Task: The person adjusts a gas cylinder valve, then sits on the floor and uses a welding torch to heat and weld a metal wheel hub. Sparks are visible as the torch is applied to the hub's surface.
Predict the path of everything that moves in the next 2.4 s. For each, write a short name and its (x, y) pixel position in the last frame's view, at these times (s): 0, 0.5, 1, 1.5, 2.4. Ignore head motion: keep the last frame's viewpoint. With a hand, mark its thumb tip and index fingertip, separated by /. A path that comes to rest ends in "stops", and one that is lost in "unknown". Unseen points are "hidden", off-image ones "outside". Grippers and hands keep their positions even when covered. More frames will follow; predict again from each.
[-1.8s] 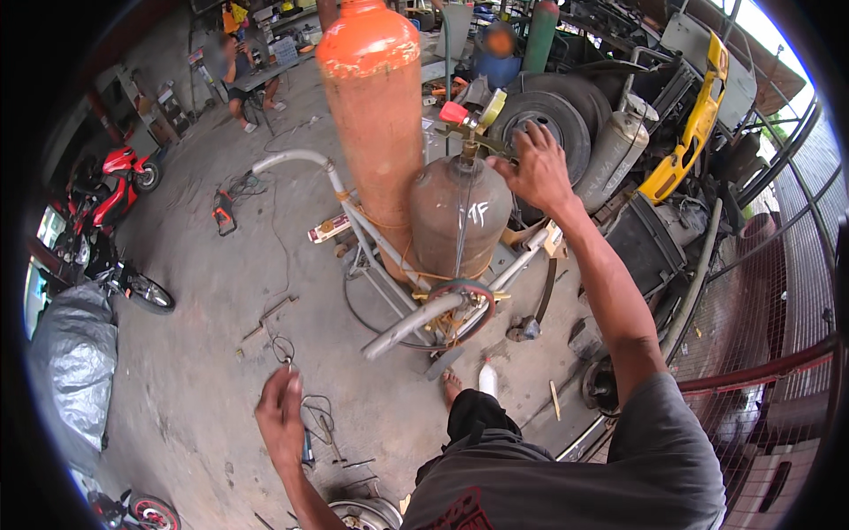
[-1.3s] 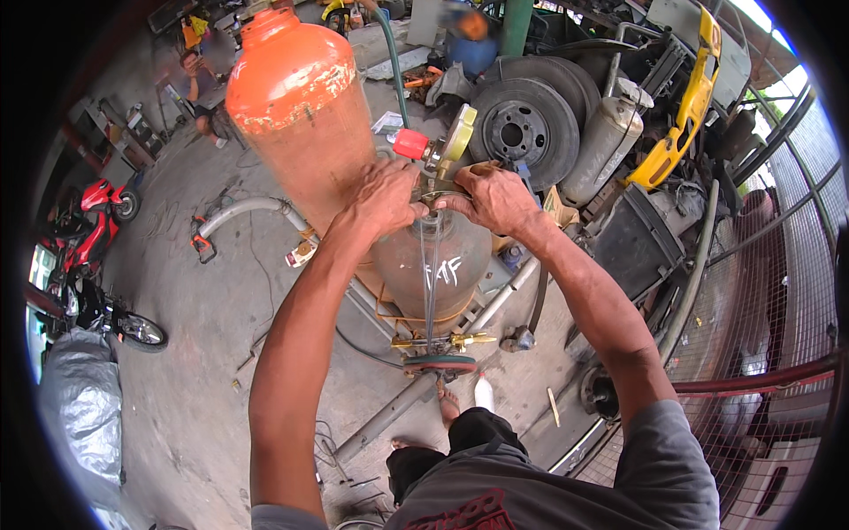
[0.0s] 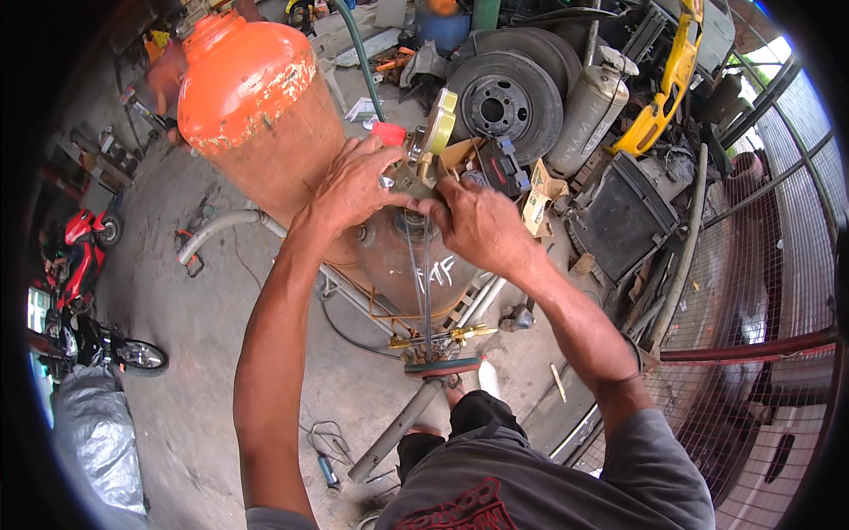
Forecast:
flat metal cylinder wrench: (415, 185) (415, 203) (424, 206) (423, 186) (407, 198)
left hand: (409, 204)/(403, 155) (392, 193)/(411, 137) (397, 200)/(414, 146) (400, 184)/(408, 150) (388, 214)/(383, 168)
right hand: (425, 203)/(447, 194) (405, 198)/(401, 210) (413, 207)/(411, 216) (415, 239)/(441, 196) (433, 231)/(433, 195)

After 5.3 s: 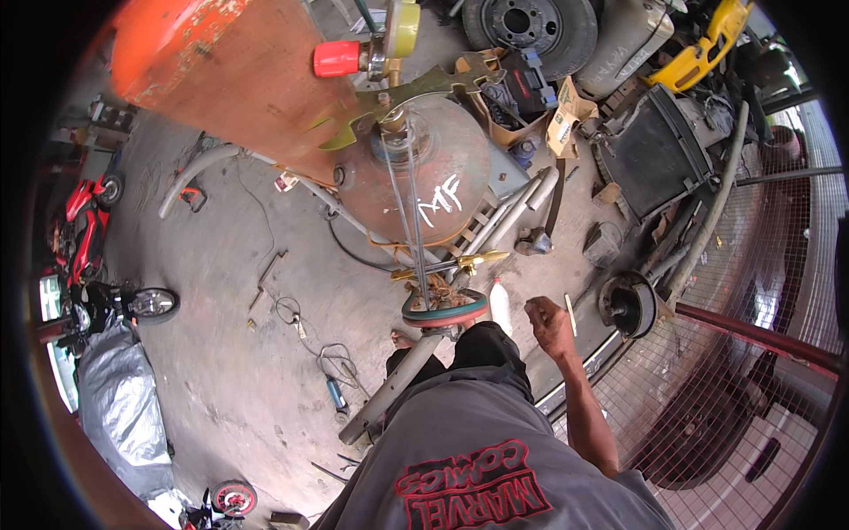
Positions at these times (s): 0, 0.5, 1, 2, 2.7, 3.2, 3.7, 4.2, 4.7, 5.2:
brass welding torch with hose: (458, 265) (458, 265) (450, 274) (400, 480) (359, 450) (342, 470) (326, 488) (317, 515) (300, 491) (312, 472)
right hand: (529, 308)/(529, 305) (378, 331)/(377, 319) (400, 328)/(389, 322) outside/(446, 497) (384, 470)/(388, 463) (356, 480)/(360, 473) (351, 497)/(346, 491) (346, 523)/(340, 515) (313, 484)/(305, 479) (320, 456)/(310, 459)

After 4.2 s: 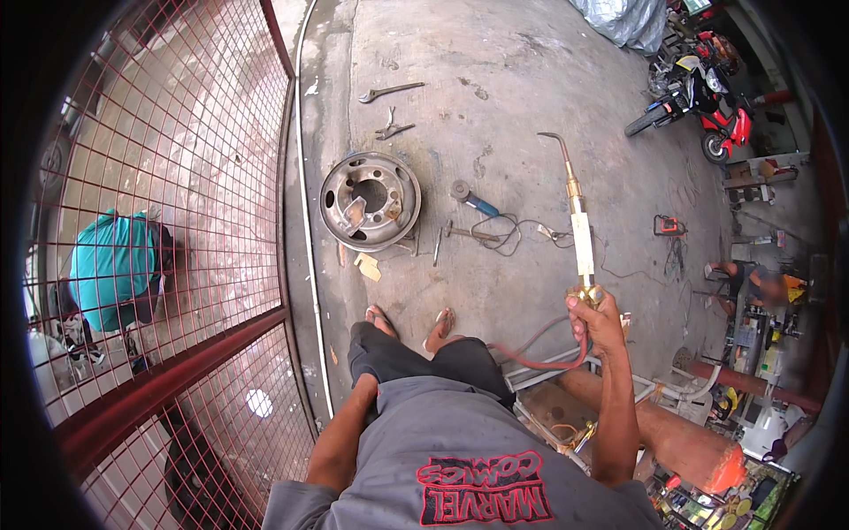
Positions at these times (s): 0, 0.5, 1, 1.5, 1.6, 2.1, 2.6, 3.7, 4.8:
brass welding torch with hose: (581, 241) (561, 197) (513, 177) (468, 218) (470, 217) (469, 221) (466, 227) (444, 227) (449, 226)
dark blue lighter: hidden hidden (407, 358) (464, 250) (471, 250) (472, 256) (469, 258) (397, 177) (407, 179)
left hand: (402, 358)/(402, 354) (410, 414)/(418, 403) (421, 353)/(409, 349) (475, 249)/(467, 245) (477, 248)/(470, 243) (474, 259)/(473, 247) (474, 259)/(472, 255) (404, 184)/(396, 182) (414, 180)/(406, 195)
right hand: (571, 299)/(575, 297) (571, 246)/(578, 240) (527, 216)/(529, 194) (485, 240)/(483, 237) (485, 242)/(482, 239) (486, 248)/(482, 244) (481, 254)/(479, 251) (469, 259)/(468, 255) (472, 258)/(472, 253)

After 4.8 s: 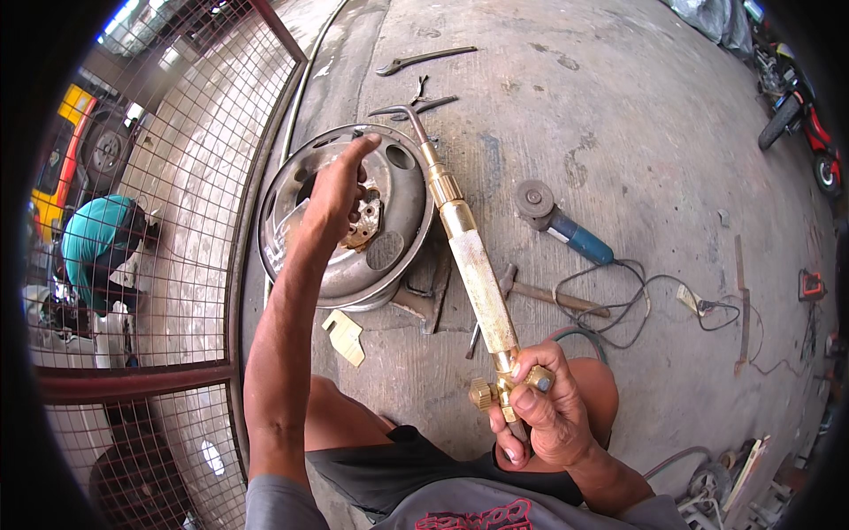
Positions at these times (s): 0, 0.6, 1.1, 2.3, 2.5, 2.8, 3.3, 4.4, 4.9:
brass welding torch with hose: (474, 272) (471, 275) (488, 271) (524, 272) (533, 273) (521, 280) (465, 323) (436, 351) (446, 343)
dark blue lighter: (356, 140) (346, 137) hidden (312, 222) (314, 224) (270, 217) (452, 313) (408, 311) (420, 298)
rusty metal bracket: (362, 225) (362, 225) hidden (350, 226) (349, 232) (339, 235) stops
left hand: (372, 142)/(364, 185) (367, 133)/(352, 175) (420, 207)/(395, 235) (326, 228)/(329, 242) (321, 232)/(324, 251) (292, 229)/(298, 245) (468, 324)/(439, 320) (431, 313)/(424, 360) (442, 302)/(437, 342)
right hand: (513, 396)/(518, 372) (511, 397)/(514, 375) (527, 390)/(530, 366) (534, 391)/(554, 318) (538, 388)/(545, 324) (523, 405)/(523, 355) (477, 418)/(472, 415) (473, 428)/(479, 380) (473, 399)/(473, 389)

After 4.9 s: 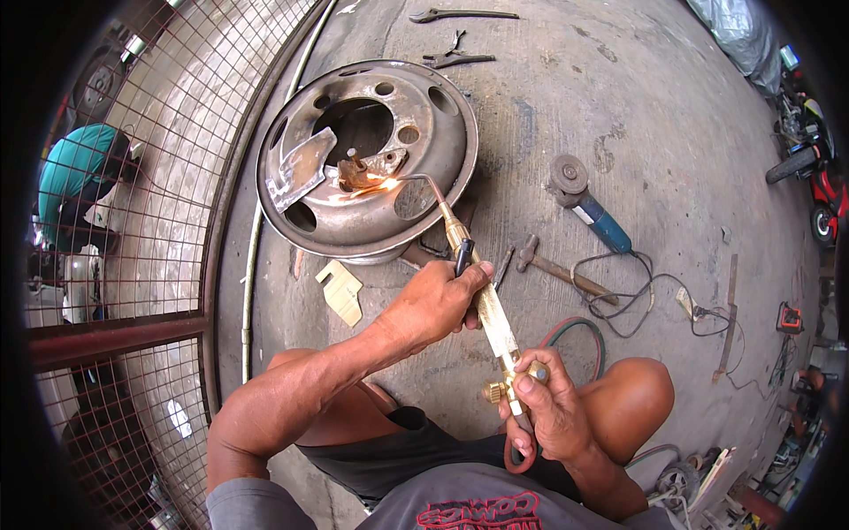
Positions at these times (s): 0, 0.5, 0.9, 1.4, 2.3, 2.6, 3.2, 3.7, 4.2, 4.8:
right hand: (520, 377)/(516, 366) (512, 376)/(509, 367) (511, 376)/(507, 363) (494, 391)/(507, 364) (492, 384)/(505, 364) (501, 381)/(506, 364) (508, 375)/(504, 366) unknown

